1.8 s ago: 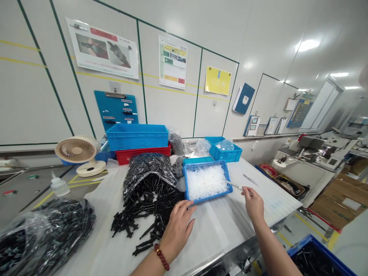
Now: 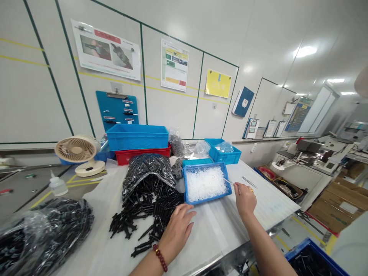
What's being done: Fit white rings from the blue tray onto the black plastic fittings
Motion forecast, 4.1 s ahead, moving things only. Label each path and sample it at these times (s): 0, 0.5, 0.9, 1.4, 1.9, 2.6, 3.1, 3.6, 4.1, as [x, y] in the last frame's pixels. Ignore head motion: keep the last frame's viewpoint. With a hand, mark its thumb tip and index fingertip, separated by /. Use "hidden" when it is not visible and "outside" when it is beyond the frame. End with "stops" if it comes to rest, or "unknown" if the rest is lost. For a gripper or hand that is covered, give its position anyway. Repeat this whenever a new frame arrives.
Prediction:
thin metal rod tool with white rings: [232, 184] [228, 185] [208, 212] [207, 220] [204, 220] [208, 217] [208, 219] [209, 227] [206, 229]
left hand: [189, 221]/[197, 214] [187, 214]/[193, 207] [189, 215]/[193, 205] [194, 221]/[195, 220] [197, 220]/[196, 217] [190, 216]/[194, 216] [191, 219]/[194, 219] [195, 229]/[194, 230] [201, 234]/[195, 235]
right hand: [234, 183]/[233, 185] [237, 188]/[233, 189] [223, 211]/[219, 212] [220, 215]/[218, 219] [217, 215]/[214, 220] [222, 215]/[219, 219] [222, 216]/[221, 221] [221, 218]/[222, 228] [213, 220]/[212, 232]

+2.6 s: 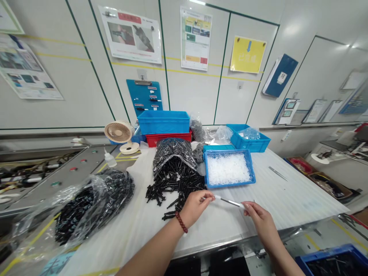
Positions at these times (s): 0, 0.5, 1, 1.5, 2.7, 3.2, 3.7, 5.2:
thin metal rod tool with white rings: [229, 202] [229, 204] [230, 211] [227, 212] [258, 168] [252, 165] [249, 163] [246, 163]
left hand: [211, 198]/[214, 199] [212, 201]/[214, 201] [216, 209]/[215, 210] [221, 216]/[215, 215] [211, 197]/[214, 188] stops
right hand: [245, 203]/[241, 205] [245, 204]/[242, 208] [243, 205]/[243, 215] [234, 206]/[233, 216] [269, 170]/[261, 174] [261, 164]/[256, 172] [258, 164]/[252, 168] [255, 161]/[253, 171]

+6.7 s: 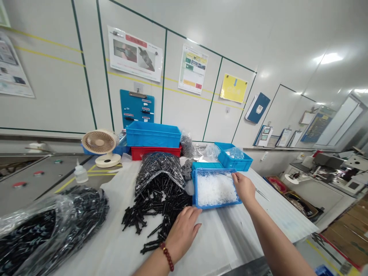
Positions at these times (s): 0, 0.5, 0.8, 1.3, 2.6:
thin metal rod tool with white rings: [228, 176] [227, 176] [232, 184] [232, 187] [208, 229]
left hand: [197, 222]/[203, 211] [198, 221]/[203, 212] [196, 218]/[201, 210] [193, 215]/[198, 207] [204, 232]/[198, 233]
right hand: [233, 174]/[231, 177] [233, 175]/[230, 181] [240, 184]/[236, 190] [239, 195]/[236, 192] [214, 222]/[213, 230]

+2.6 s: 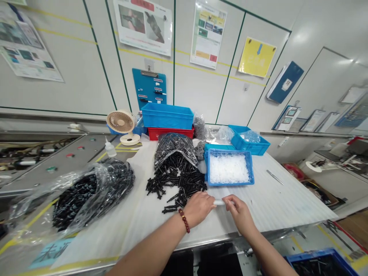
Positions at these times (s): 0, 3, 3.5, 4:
thin metal rod tool with white rings: [219, 202] hidden hidden [224, 164]

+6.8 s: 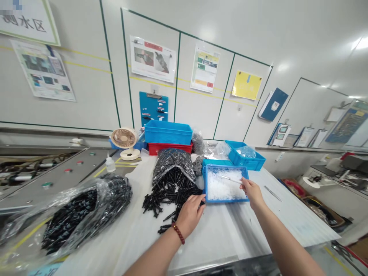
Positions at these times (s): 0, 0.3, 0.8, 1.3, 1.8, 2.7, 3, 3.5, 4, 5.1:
thin metal rod tool with white rings: [232, 180] [222, 196] [218, 207] [216, 209] [219, 220] [220, 221] [233, 187] [227, 176] stops
left hand: [203, 204]/[207, 197] [203, 204]/[205, 195] [210, 209]/[206, 212] [209, 208]/[209, 201] [203, 217]/[203, 220] [214, 222]/[211, 223] [209, 209]/[209, 194] stops
right hand: [241, 175]/[239, 181] [234, 189]/[231, 195] [226, 200]/[226, 208] [227, 206]/[224, 212] [231, 214]/[231, 223] [229, 217]/[227, 225] [244, 186]/[240, 192] [234, 172]/[234, 180] [233, 171]/[229, 175] [232, 172]/[230, 179]

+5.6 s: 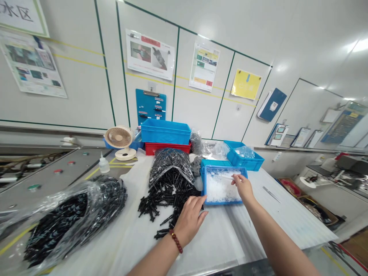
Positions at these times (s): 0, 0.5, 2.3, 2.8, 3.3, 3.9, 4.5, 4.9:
thin metal rod tool with white rings: [227, 177] [225, 177] outside outside outside [202, 250] [188, 195] [186, 197]
black plastic fitting: hidden hidden hidden hidden hidden hidden [174, 201] [160, 204]
right hand: [233, 173]/[230, 179] [230, 173]/[229, 180] outside unknown

